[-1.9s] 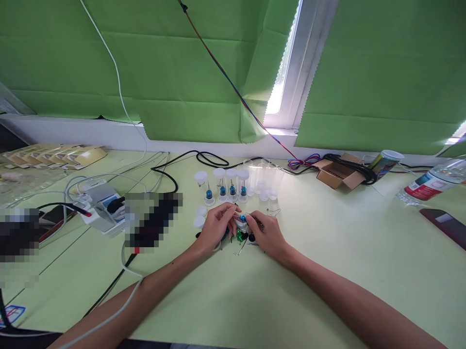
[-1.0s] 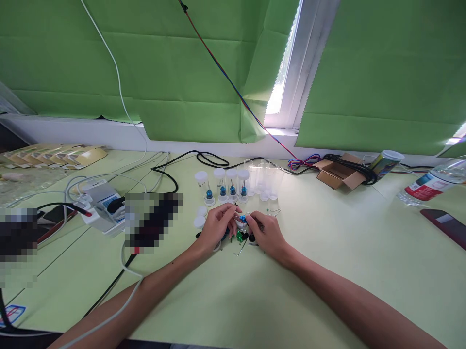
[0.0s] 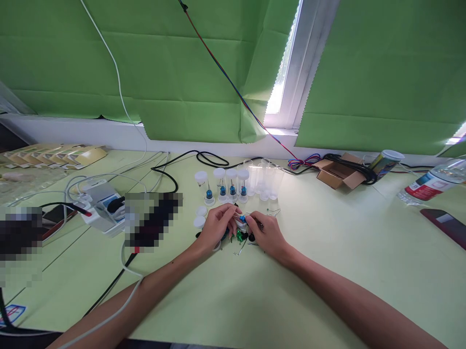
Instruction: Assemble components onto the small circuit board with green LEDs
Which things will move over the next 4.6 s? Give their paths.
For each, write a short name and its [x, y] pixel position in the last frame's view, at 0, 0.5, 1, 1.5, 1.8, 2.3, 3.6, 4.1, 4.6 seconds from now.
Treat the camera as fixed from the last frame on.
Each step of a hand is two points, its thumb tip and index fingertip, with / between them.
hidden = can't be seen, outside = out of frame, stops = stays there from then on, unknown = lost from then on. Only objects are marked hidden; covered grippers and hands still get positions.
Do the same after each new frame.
right hand: [247, 217]/[247, 229] [247, 217]/[248, 228] [247, 216]/[249, 229] [250, 214]/[249, 229] [247, 219]/[247, 216] [249, 216]/[249, 228] [249, 216]/[247, 216] stops

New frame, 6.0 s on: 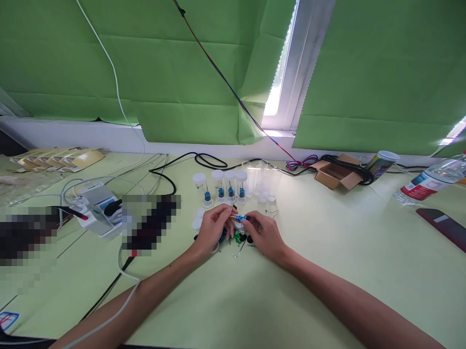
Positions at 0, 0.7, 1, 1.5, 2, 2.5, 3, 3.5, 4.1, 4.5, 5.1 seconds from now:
right hand: [244, 221]/[243, 222] [243, 221]/[242, 220] [243, 221]/[243, 226] [245, 218]/[248, 235] [243, 222]/[241, 224] [245, 219]/[244, 233] [243, 221]/[243, 229] [244, 220]/[241, 224] [243, 220]/[246, 235] [240, 225]/[239, 222] [243, 221]/[240, 232]

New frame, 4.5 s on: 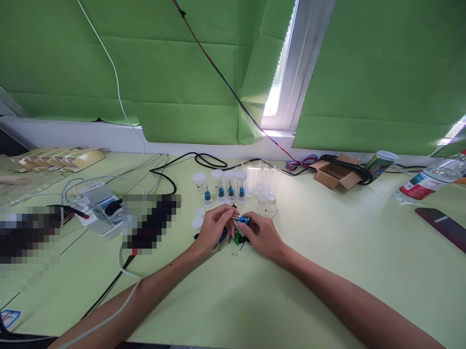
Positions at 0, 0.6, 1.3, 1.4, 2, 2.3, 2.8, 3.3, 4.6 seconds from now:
right hand: [240, 224]/[239, 221] [243, 220]/[240, 231] [242, 221]/[239, 225] [242, 221]/[239, 226] [242, 221]/[245, 231] stops

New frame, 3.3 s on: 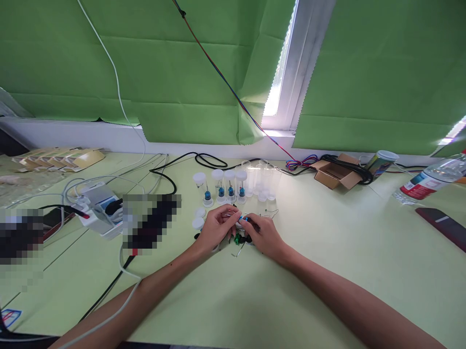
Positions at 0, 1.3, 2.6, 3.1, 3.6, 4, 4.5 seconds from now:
left hand: [243, 213]/[240, 216] [244, 213]/[240, 217] [244, 213]/[240, 216] [243, 213]/[241, 216] [244, 214]/[241, 216] [241, 212]/[239, 206] [239, 215]/[240, 205]

